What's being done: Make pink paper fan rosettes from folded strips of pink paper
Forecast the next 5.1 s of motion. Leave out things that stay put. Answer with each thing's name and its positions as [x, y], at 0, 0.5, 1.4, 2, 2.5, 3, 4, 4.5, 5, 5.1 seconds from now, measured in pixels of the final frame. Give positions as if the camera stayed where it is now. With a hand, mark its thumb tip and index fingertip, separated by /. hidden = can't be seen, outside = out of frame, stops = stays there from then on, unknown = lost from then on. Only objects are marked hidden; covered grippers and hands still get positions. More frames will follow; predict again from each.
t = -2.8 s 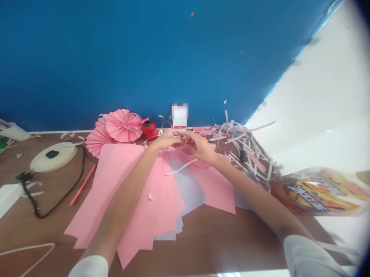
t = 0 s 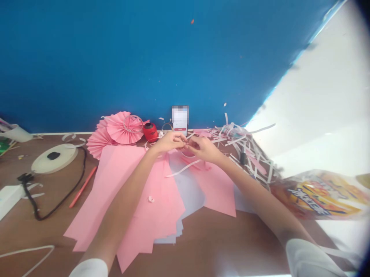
pleated pink paper fan: [190, 155] [195, 157] [177, 160] [174, 169] [173, 167] [174, 169] stops
long white tape strip: [184, 169] [184, 195] [187, 205] stops
left hand: [186, 145]/[187, 143] [189, 139]/[189, 137] [193, 149]/[193, 150] [189, 153]/[188, 154] stops
right hand: [187, 147]/[191, 148] [188, 142]/[190, 139] [192, 151]/[196, 149] [191, 152]/[194, 153] [193, 153]/[191, 152] stops

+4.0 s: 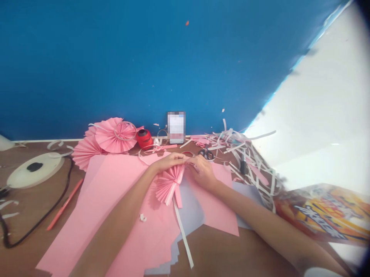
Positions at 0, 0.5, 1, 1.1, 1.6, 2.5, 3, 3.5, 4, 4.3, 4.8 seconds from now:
pleated pink paper fan: [169, 183] [170, 184] [171, 184] [171, 184] [171, 184] [172, 155] [179, 161] [180, 156] [181, 148] [176, 143] [177, 146]
long white tape strip: [183, 232] [183, 232] [183, 232] [183, 232] [183, 232] [182, 217] stops
narrow folded pink paper strip: [178, 196] [178, 196] [178, 196] [178, 196] [178, 196] [178, 196] [178, 196] [178, 196] [178, 196] [178, 196] [178, 172]
left hand: [187, 161]/[186, 165] [187, 163]/[183, 165] [187, 163]/[183, 164] [187, 163]/[183, 164] [186, 162]/[184, 164] [165, 139]/[165, 140] [172, 142]/[175, 142] [167, 139]/[175, 142] [179, 151]/[181, 146] [176, 146]/[176, 141] [178, 150]/[177, 145]
right hand: [190, 164]/[186, 164] [190, 164]/[186, 164] [190, 164]/[186, 163] [191, 164]/[186, 163] [190, 164]/[184, 159] [220, 203]/[212, 218] [212, 148]/[212, 142] [195, 167]/[193, 167] [191, 161]/[190, 159] [182, 171]/[187, 172] [190, 181]/[185, 171]

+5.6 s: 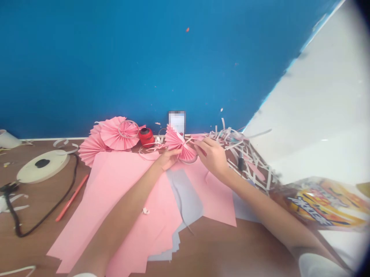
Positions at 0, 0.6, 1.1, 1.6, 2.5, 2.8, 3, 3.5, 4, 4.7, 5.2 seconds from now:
pleated pink paper fan: [179, 144] [180, 144] [178, 142] [177, 141] [187, 143] [195, 145] [193, 145] [192, 147] [195, 139] [189, 156] [184, 150]
narrow folded pink paper strip: [195, 142] [190, 143] [187, 144] [189, 139] [191, 132] [202, 133] [197, 134] [197, 136] [195, 129] hidden hidden
left hand: [181, 151]/[184, 145] [184, 150]/[186, 143] [185, 151]/[185, 143] [185, 149]/[184, 142] [196, 154]/[196, 146] [196, 156]/[197, 150] [195, 156]/[197, 150] [195, 159]/[196, 152] [192, 154]/[189, 140] [190, 153]/[195, 149] [184, 146]/[184, 144]
right hand: [198, 146]/[194, 145] [197, 151]/[189, 147] [192, 154]/[186, 148] [188, 158]/[185, 144] [192, 150]/[190, 148] [199, 148]/[196, 145] [198, 147]/[195, 145] [195, 147]/[194, 149] [203, 144]/[201, 143] [196, 151]/[191, 148] [189, 154]/[190, 146]

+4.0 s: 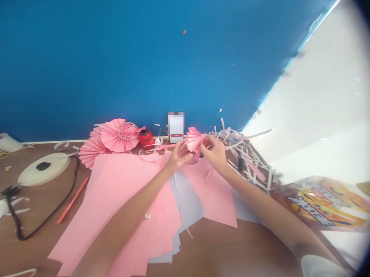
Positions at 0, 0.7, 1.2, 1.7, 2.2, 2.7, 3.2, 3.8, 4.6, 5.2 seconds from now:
pleated pink paper fan: [195, 140] [188, 157] [183, 151] [184, 153] [186, 153] [173, 148] [172, 147] [176, 148] [152, 130] [143, 135]
left hand: [191, 155]/[189, 141] [190, 154]/[194, 150] [184, 147]/[184, 145] [186, 149]/[184, 147] [183, 147]/[188, 147] [169, 138]/[179, 143] [169, 140]/[180, 145] [174, 142]/[185, 147] [156, 130]/[165, 131] [147, 128]/[152, 137]
right hand: [203, 145]/[201, 143] [196, 152]/[190, 149] [189, 155]/[190, 147] [188, 156]/[188, 151] [190, 151]/[190, 148] [216, 163]/[210, 160] [211, 161]/[203, 159] [198, 137]/[197, 136] [203, 136]/[199, 136] [175, 173]/[177, 173]

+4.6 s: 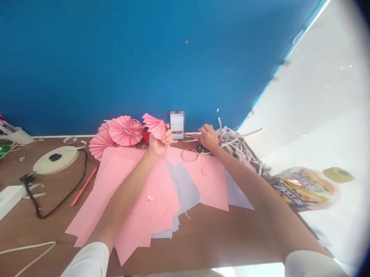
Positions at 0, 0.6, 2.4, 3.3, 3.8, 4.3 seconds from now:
pleated pink paper fan: [156, 126] [147, 130] [174, 140] [174, 137] [174, 138] [175, 134]
narrow folded pink paper strip: hidden hidden [181, 123] [176, 129] stops
left hand: [159, 126]/[167, 127] [151, 125]/[155, 133] [173, 136]/[174, 134] [173, 138]/[175, 130] [172, 137]/[175, 125] [171, 131]/[175, 123]
right hand: [201, 133]/[197, 133] [175, 166]/[176, 166] [184, 127]/[184, 129] [182, 132]/[176, 126] [181, 134]/[174, 129] [182, 133]/[176, 125]

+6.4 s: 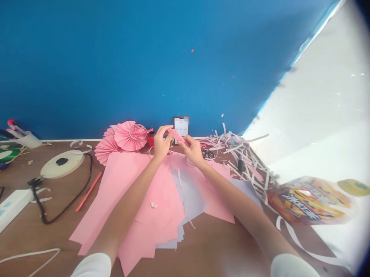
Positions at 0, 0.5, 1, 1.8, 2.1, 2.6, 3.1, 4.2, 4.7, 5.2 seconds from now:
pleated pink paper fan: [176, 136] [177, 136] [179, 140] [181, 143] [182, 145] [181, 145] [183, 148] [178, 127] [175, 124] [174, 125]
narrow folded pink paper strip: hidden hidden hidden hidden hidden hidden hidden [160, 126] [155, 129] [153, 130]
narrow folded pink paper strip: [179, 138] [179, 138] [180, 140] [181, 142] [183, 144] [182, 144] [186, 145] [194, 131] [191, 133] [190, 131]
left hand: [173, 131]/[174, 127] [175, 135]/[178, 126] [176, 137]/[176, 141] [182, 145]/[186, 140] [181, 145]/[182, 147] [182, 145]/[183, 148] [184, 150]/[183, 153] [177, 133]/[176, 131] [171, 129]/[170, 132] [170, 130]/[169, 133]
right hand: [179, 142]/[179, 144] [182, 140]/[183, 140] [180, 144]/[179, 139] [186, 145]/[184, 144] [181, 149]/[183, 145] [185, 147]/[184, 146] [191, 143]/[186, 143] [195, 135]/[192, 127] [192, 134]/[194, 140] [190, 137]/[191, 134]

